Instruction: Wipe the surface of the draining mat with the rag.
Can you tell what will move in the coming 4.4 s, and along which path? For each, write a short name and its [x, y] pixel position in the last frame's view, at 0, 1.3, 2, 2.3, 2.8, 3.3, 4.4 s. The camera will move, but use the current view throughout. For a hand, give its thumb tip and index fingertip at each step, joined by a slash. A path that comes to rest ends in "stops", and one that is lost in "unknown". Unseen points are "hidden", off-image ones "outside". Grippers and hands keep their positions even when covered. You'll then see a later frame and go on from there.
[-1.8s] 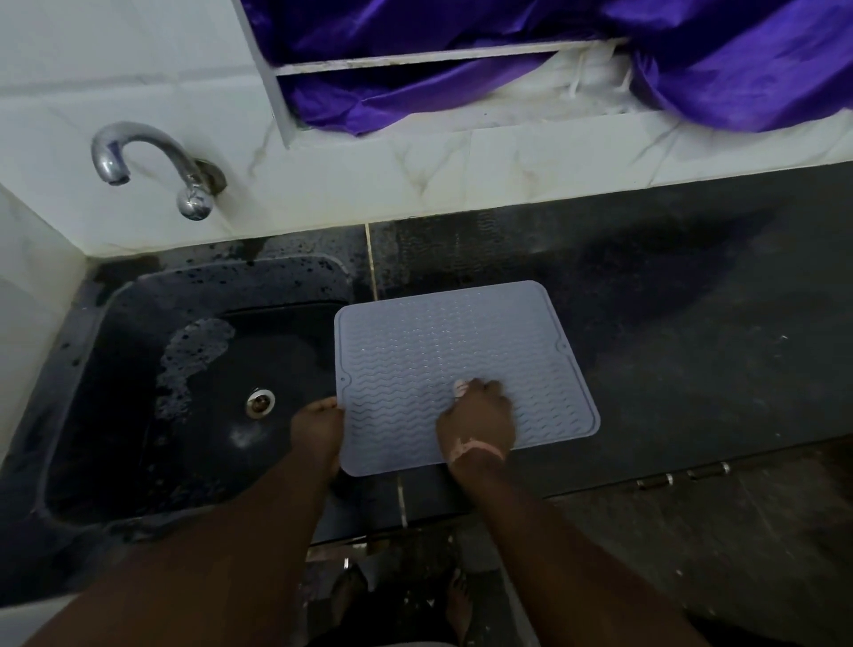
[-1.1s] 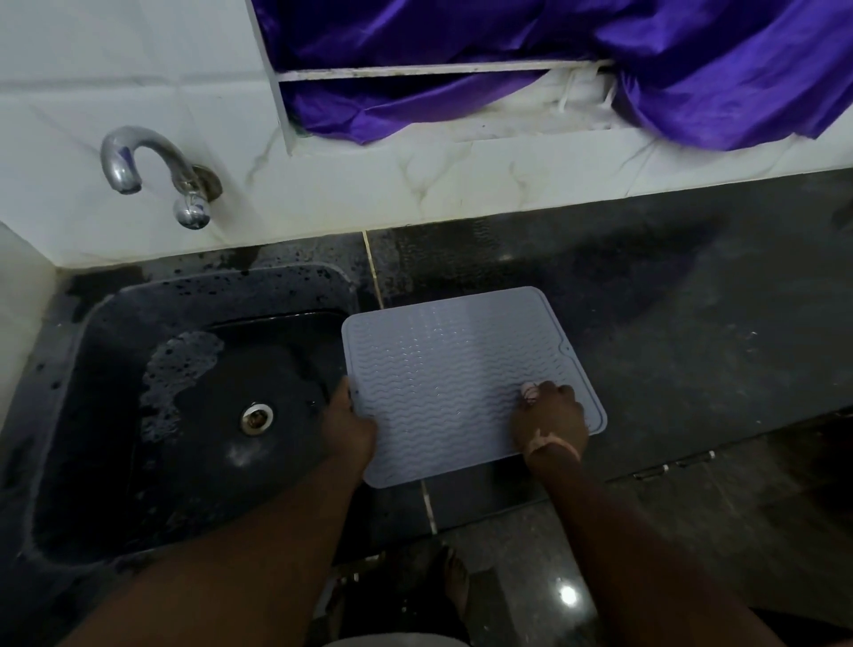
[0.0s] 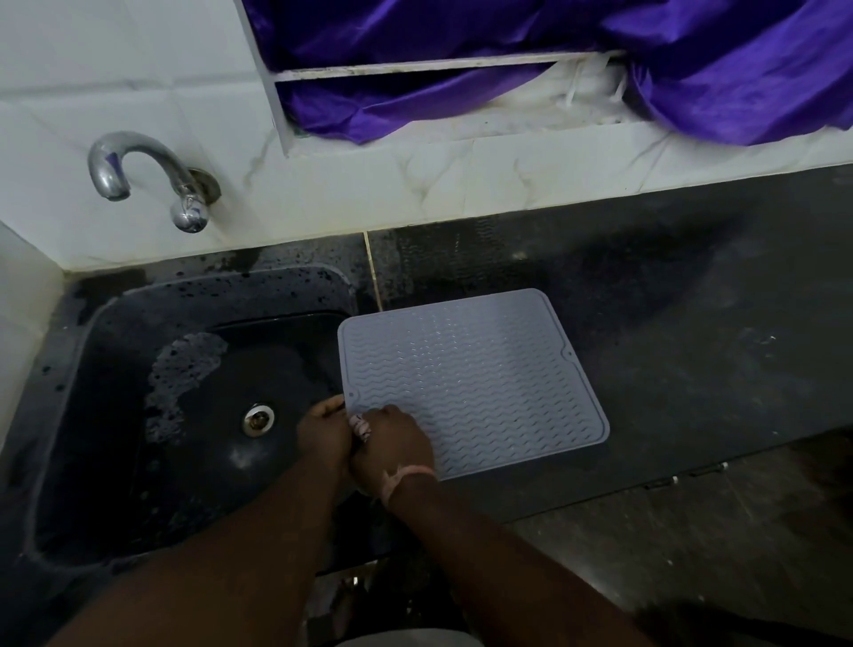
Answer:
checked cloth rag: [360, 427] [565, 367] [461, 378] [535, 367] [356, 415] [486, 373] [365, 393]
left hand: [353, 421]/[352, 403] [380, 401]/[380, 377] [355, 399]/[361, 385] [356, 396]/[351, 401] [356, 407]/[358, 404] [350, 406]/[357, 403] [355, 390]/[365, 388]
right hand: [351, 436]/[359, 432] [559, 373]/[572, 376] [460, 386]/[460, 378] [534, 369]/[540, 373] [352, 421]/[353, 424] [485, 379]/[496, 377] [361, 399]/[369, 396]

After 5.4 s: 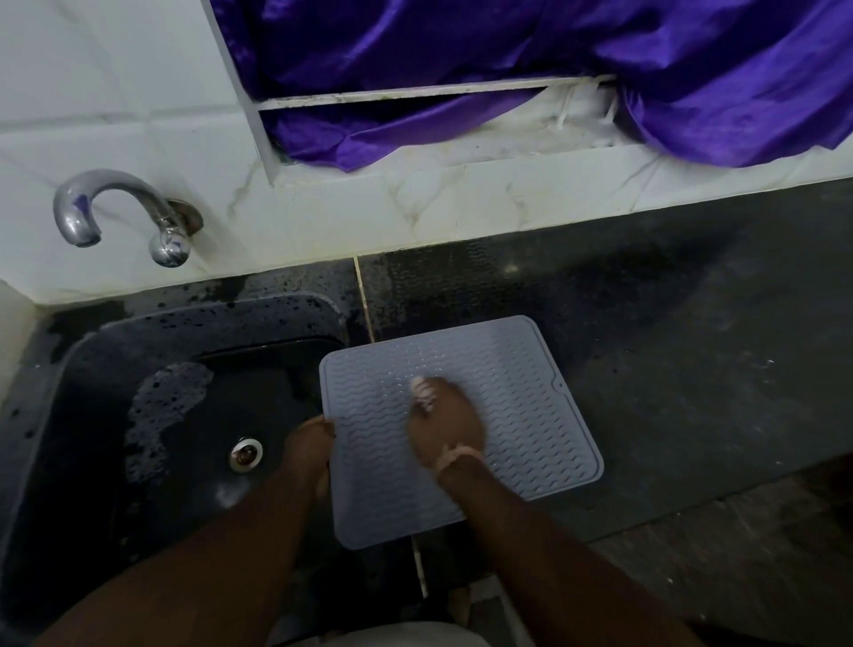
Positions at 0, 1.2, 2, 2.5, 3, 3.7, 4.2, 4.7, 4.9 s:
checked cloth rag: [422, 392] [461, 394] [430, 397] [509, 361] [341, 421] [371, 402] [527, 356] [375, 378] [490, 344]
left hand: [342, 431]/[351, 425] [339, 428]/[352, 414] [342, 421]/[352, 409] [328, 414]/[342, 404] [334, 411]/[344, 406] [339, 402]/[349, 398] [336, 378]/[348, 381] [339, 387]/[348, 387] [320, 384]/[335, 386]
right hand: [422, 396]/[420, 396] [461, 405]/[470, 388] [429, 409]/[445, 387] [506, 366]/[515, 365] [326, 433]/[337, 425] [364, 412]/[375, 397] [522, 353]/[532, 360] [375, 384]/[375, 380] [489, 348]/[499, 346]

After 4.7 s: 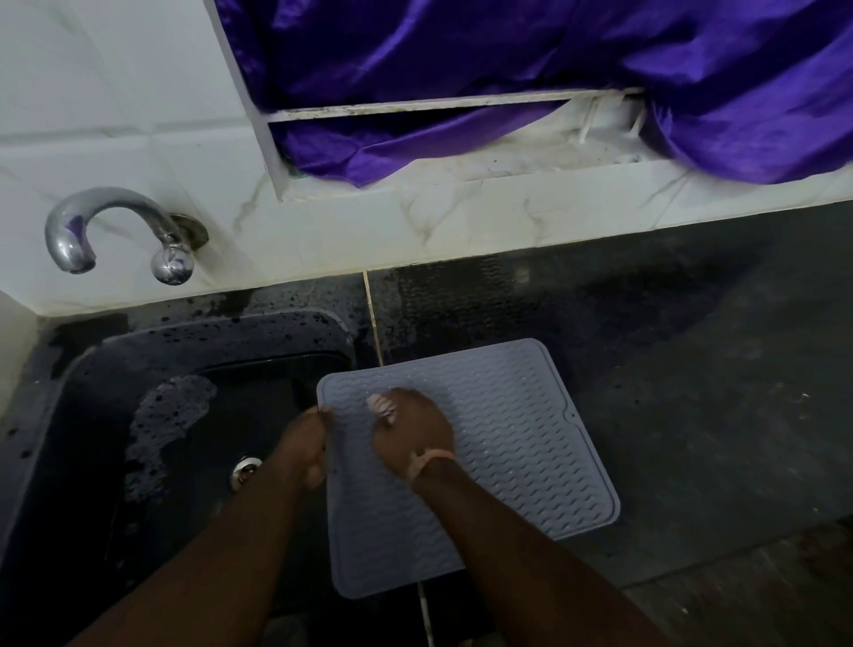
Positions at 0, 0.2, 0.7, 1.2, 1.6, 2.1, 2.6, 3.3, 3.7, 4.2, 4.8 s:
checked cloth rag: [382, 407] [504, 371] [351, 418] [497, 374] [369, 400] [422, 373] [497, 343] [390, 357] [341, 375] [403, 390] [556, 428]
left hand: [344, 415]/[353, 416] [324, 411]/[340, 413] [319, 411]/[342, 414] [332, 405]/[345, 404] [332, 402]/[346, 407] [335, 402]/[349, 405] [312, 389]/[338, 392] [263, 378]/[340, 391] [265, 385]/[341, 391] [273, 382]/[341, 394] [328, 448]/[344, 446]
right hand: [382, 414]/[383, 408] [503, 376]/[513, 374] [346, 419]/[346, 420] [495, 378]/[505, 376] [367, 400]/[366, 401] [422, 378]/[434, 368] [495, 346]/[503, 350] [385, 362]/[389, 353] [337, 382]/[348, 370] [391, 360]/[392, 381] [543, 389]/[562, 398]

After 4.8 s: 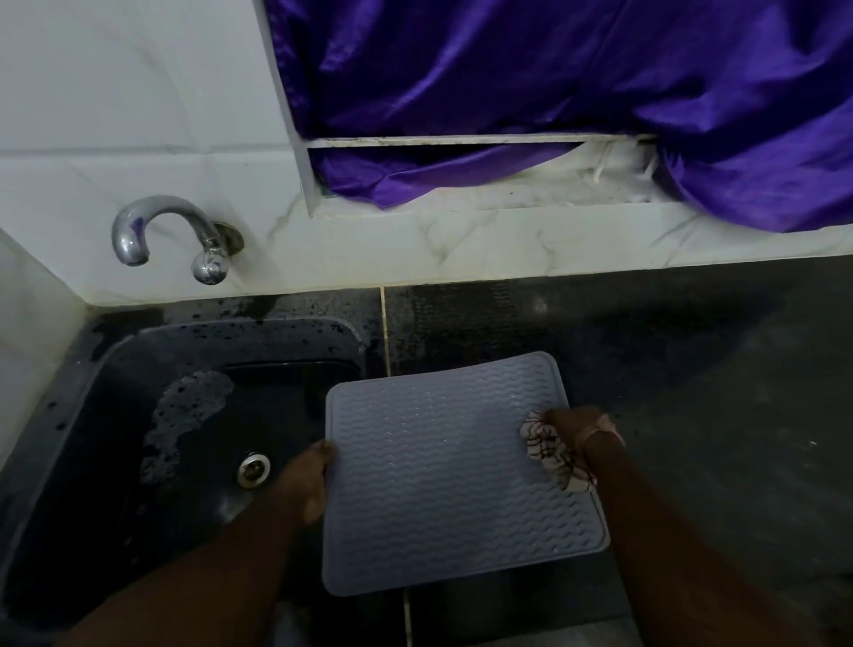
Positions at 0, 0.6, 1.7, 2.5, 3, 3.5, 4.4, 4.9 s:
grey ribbed draining mat: [457, 472] [491, 457] stops
checked cloth rag: [553, 451] [576, 436] [501, 406] [612, 456] [588, 440] [647, 529] [571, 403] [563, 364]
left hand: [331, 449]/[347, 449] [375, 435]/[380, 428] [369, 420]/[367, 420] [447, 454]/[448, 439] [583, 487]/[575, 423] [577, 504]/[570, 422] [572, 456]/[556, 393] [571, 461]/[556, 397]
right hand: [542, 411]/[562, 422] [580, 400]/[595, 418] [502, 405]/[501, 400] [604, 455]/[599, 451] [593, 454]/[583, 436] [640, 533]/[641, 520] [582, 417]/[571, 404] [579, 373]/[562, 359]

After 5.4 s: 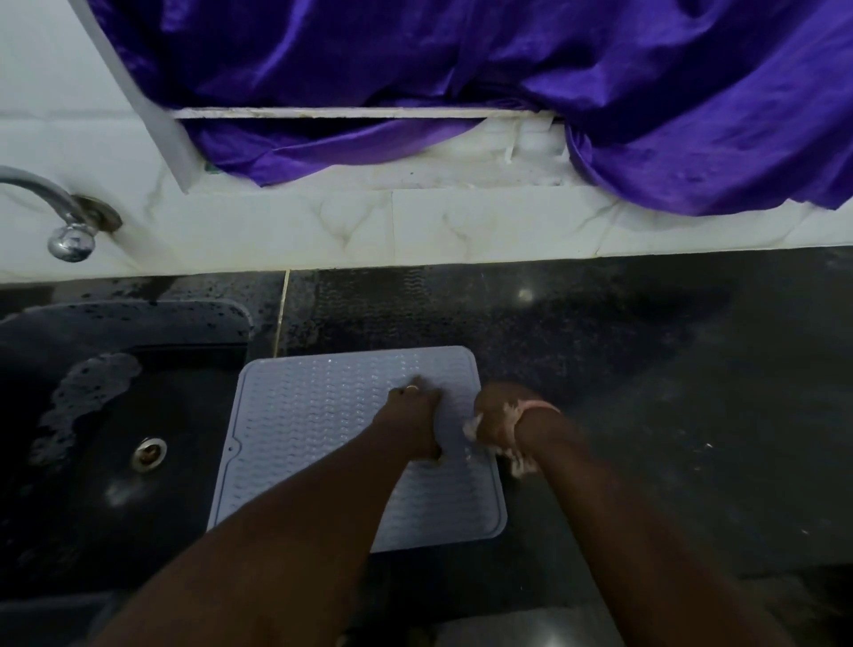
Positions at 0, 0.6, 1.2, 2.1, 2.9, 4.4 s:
checked cloth rag: [488, 438] [487, 516] [231, 636] [167, 569] [165, 596] [222, 408]
left hand: [440, 462]/[437, 387] [362, 497]/[347, 453] [193, 574]/[209, 543] [174, 528]/[187, 504] [173, 484]/[192, 496] [148, 379]/[218, 395]
right hand: [469, 430]/[484, 426] [488, 531]/[487, 513] [239, 587]/[253, 567] [171, 575]/[163, 583] [140, 584]/[132, 594] [200, 394]/[211, 395]

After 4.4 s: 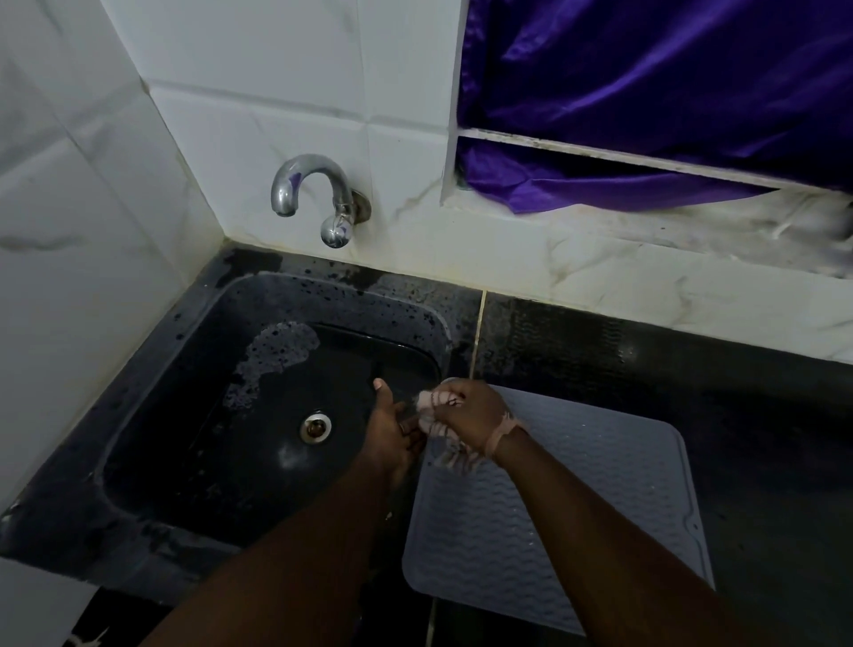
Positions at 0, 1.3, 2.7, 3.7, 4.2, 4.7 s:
checked cloth rag: [443, 424] [583, 386] [501, 390] [575, 399] [599, 436] [544, 401]
left hand: [385, 377]/[422, 403] [458, 359]/[461, 372] [444, 416]/[442, 408] [421, 432]/[416, 413] [430, 451]/[438, 426] [433, 429]/[431, 407]
right hand: [427, 405]/[432, 407] [582, 392]/[579, 388] [507, 397]/[509, 388] [579, 408]/[570, 396] [608, 447]/[608, 441] [538, 407]/[526, 393]

